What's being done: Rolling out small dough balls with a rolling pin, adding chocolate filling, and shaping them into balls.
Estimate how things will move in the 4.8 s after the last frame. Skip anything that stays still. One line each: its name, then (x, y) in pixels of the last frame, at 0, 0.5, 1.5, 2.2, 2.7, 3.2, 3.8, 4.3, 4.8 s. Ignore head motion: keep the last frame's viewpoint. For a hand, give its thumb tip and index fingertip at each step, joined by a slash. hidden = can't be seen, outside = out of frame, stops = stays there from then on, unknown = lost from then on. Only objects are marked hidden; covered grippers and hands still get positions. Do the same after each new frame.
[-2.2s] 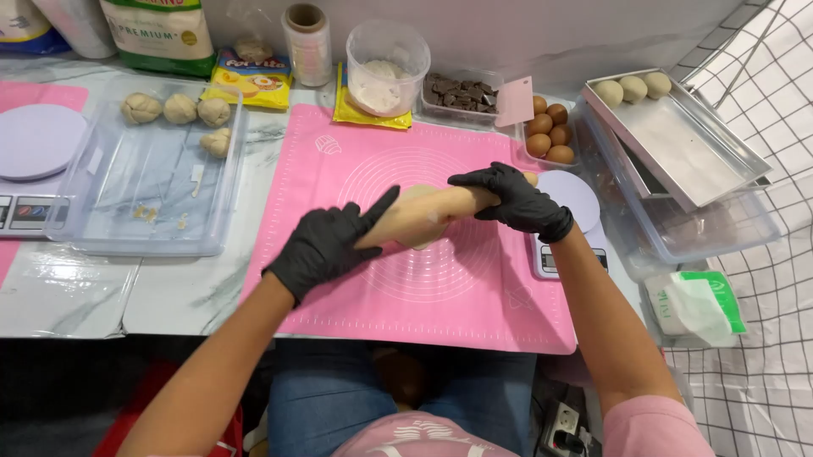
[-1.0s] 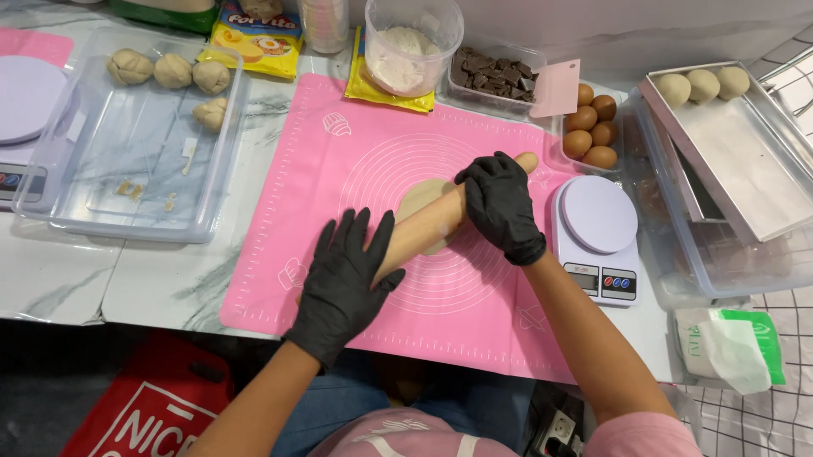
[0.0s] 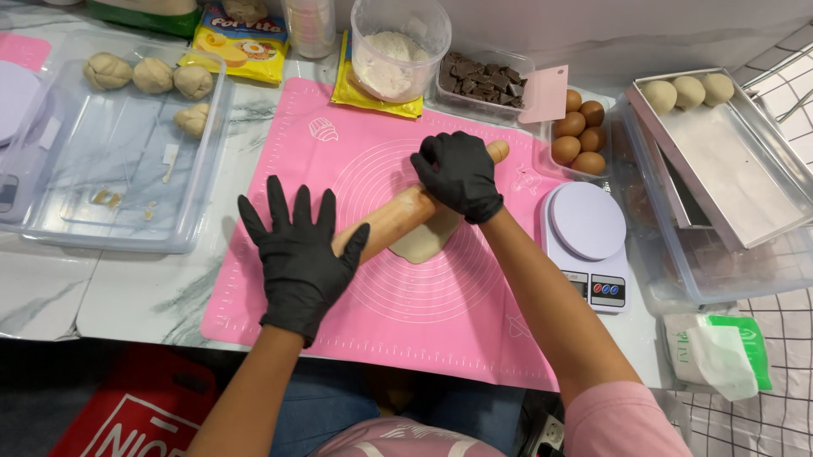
wooden rolling pin: (391, 221) (431, 259) (393, 230) (422, 239) (393, 210) (435, 260) (392, 216) (387, 221) (431, 258)
left hand: (367, 231)/(331, 192) (425, 336)/(405, 271) (382, 265)/(346, 202) (414, 302)/(385, 230) (362, 214)/(318, 167) (425, 346)/(414, 277) (360, 225)/(327, 184) (352, 229)/(318, 190) (410, 364)/(398, 296)
right hand: (410, 157)/(432, 165) (482, 237)/(482, 195) (421, 170)/(412, 142) (458, 186)/(458, 187) (415, 109)/(434, 136) (487, 214)/(471, 190) (414, 115)/(431, 145) (412, 132)/(422, 138) (489, 221)/(481, 193)

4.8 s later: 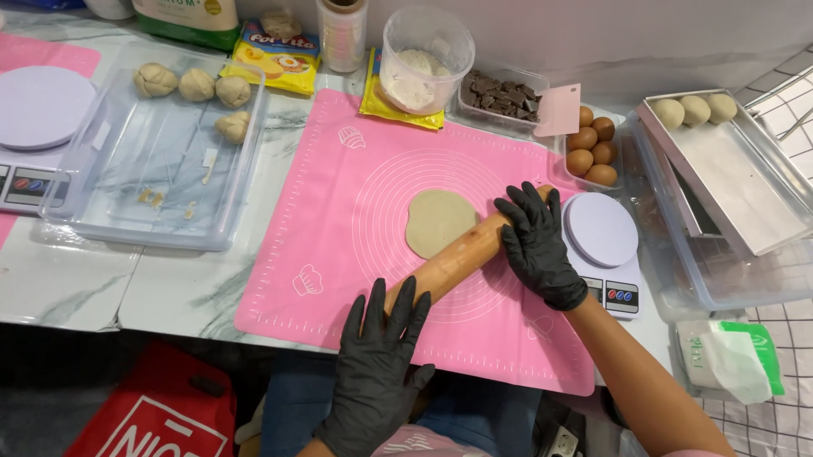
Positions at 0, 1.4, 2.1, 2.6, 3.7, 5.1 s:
wooden rolling pin: (453, 261) (444, 259) (393, 220) (449, 270) (429, 243) (440, 220)
left hand: (433, 362)/(426, 294) (429, 357)/(429, 292) (349, 246)/(320, 199) (419, 310)/(388, 253) (402, 229)/(369, 182) (451, 177)/(430, 170)
right hand: (507, 228)/(499, 201) (485, 223)/(488, 194) (381, 127)/(393, 101) (497, 277)/(510, 233) (442, 193)/(445, 187) (487, 222)/(498, 222)

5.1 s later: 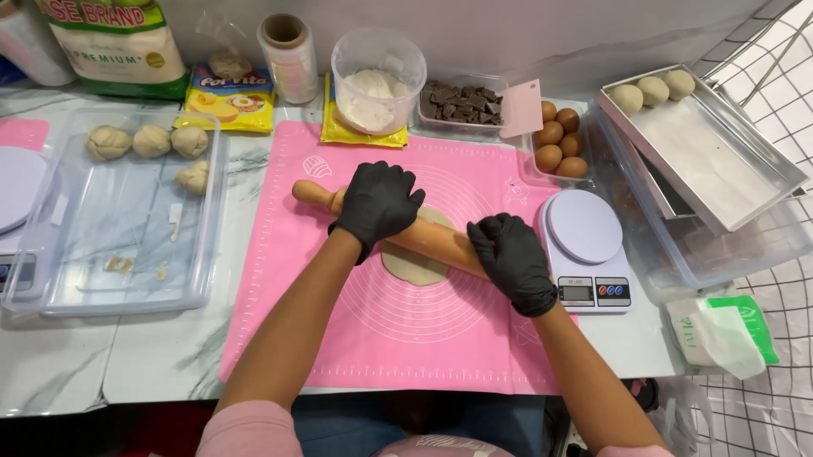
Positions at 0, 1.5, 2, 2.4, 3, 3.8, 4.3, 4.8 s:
wooden rolling pin: (423, 237) (433, 280) (533, 291) (529, 287) (434, 234) (421, 142) (389, 155) (403, 196)
left hand: (427, 194)/(405, 188) (299, 139)/(279, 128) (276, 119)/(277, 114) (253, 97)/(259, 96) (341, 92)/(362, 113) (329, 136)/(328, 103) (223, 110)/(265, 88) (296, 135)/(297, 147)
right hand: (469, 233)/(481, 231) (469, 351)/(498, 302) (552, 362)/(575, 320) (543, 347)/(565, 305) (460, 313)/(486, 242) (477, 120)/(486, 89) (466, 180)/(482, 137) (470, 230)/(476, 218)

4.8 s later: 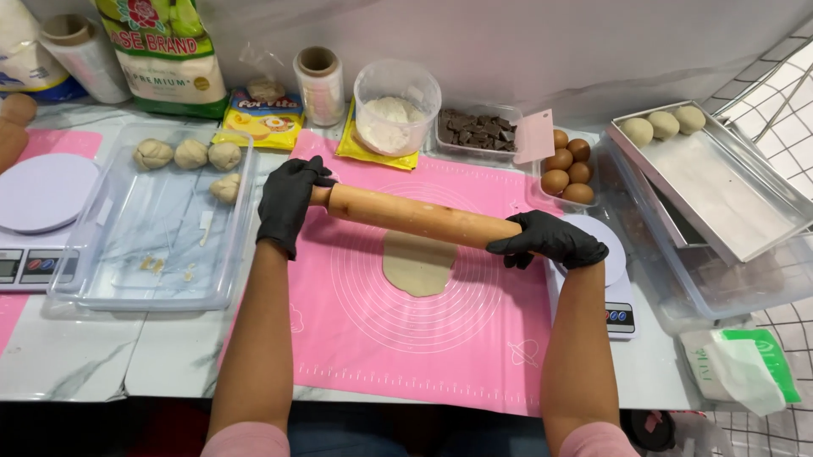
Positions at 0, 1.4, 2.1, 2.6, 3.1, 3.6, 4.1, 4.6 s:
wooden rolling pin: (423, 218) (415, 232) (419, 262) (419, 226) (424, 287) (415, 223) (418, 232) (421, 256)
left hand: (327, 158)/(327, 170) (393, 197)/(375, 181) (408, 278)/(374, 210) (411, 194)/(387, 161) (409, 341)/(397, 278) (396, 188)/(373, 168) (398, 212)/(373, 182) (412, 291)/(383, 218)
right hand: (488, 254)/(493, 243) (447, 201)/(458, 188) (458, 269)/(464, 230) (457, 182)/(462, 165) (472, 309)/(484, 268) (452, 176)/(465, 202) (456, 203)/(466, 173) (464, 264)/(477, 225)

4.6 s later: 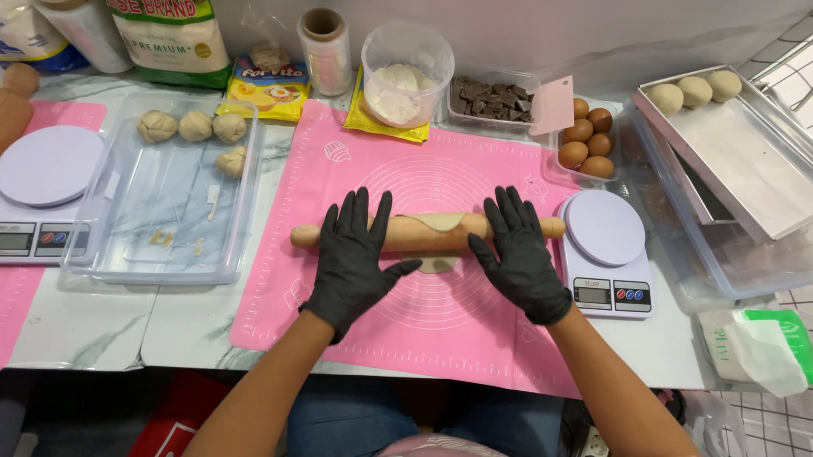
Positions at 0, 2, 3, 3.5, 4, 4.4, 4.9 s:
wooden rolling pin: (428, 232) (413, 251) (439, 265) (381, 256) (416, 264) (441, 267) (387, 260)
left hand: (419, 268)/(389, 193) (405, 310)/(391, 258) (467, 358)/(455, 292) (393, 336)/(357, 275) (449, 365)/(429, 296) (473, 388)/(464, 314) (390, 344)/(354, 299)
right hand: (472, 241)/(487, 201) (402, 201)/(409, 205) (452, 223)/(428, 201) (335, 209)/(355, 219) (409, 227)/(388, 211) (449, 244)/(434, 212) (330, 224)/(320, 201)

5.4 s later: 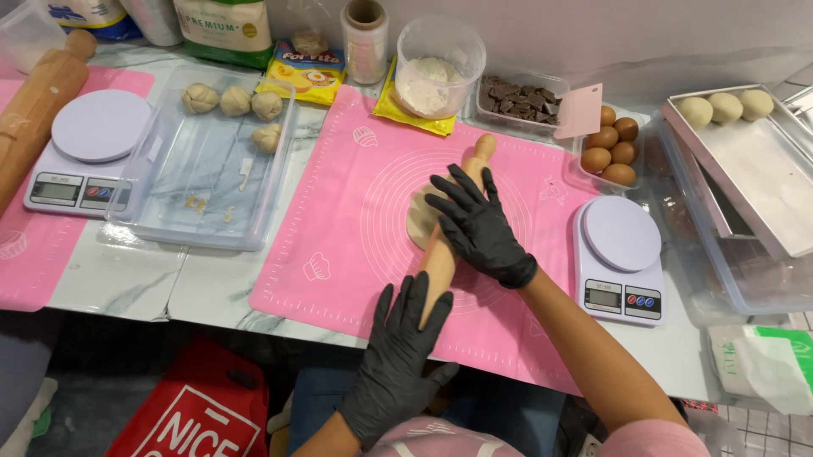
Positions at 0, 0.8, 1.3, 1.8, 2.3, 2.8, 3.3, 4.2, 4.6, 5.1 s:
wooden rolling pin: (443, 245) (480, 255) (468, 254) (439, 247) (433, 242) (438, 243) (446, 242) (454, 244) stops
left hand: (456, 364)/(450, 296) (488, 400)/(500, 338) (475, 382)/(484, 328) (450, 360)/(452, 300) (444, 353)/(448, 296) (453, 360)/(455, 300) (465, 366)/(465, 304) (476, 373)/(479, 308) (484, 375)/(486, 311) (480, 360)/(476, 297)
right hand: (440, 221)/(424, 198) (496, 257)/(497, 220) (478, 251)/(480, 211) (423, 231)/(420, 211) (412, 230)/(413, 223) (421, 230)/(424, 236) (436, 231)/(425, 227) (443, 226)/(435, 226) (452, 219)/(441, 218) (449, 218)/(443, 214)

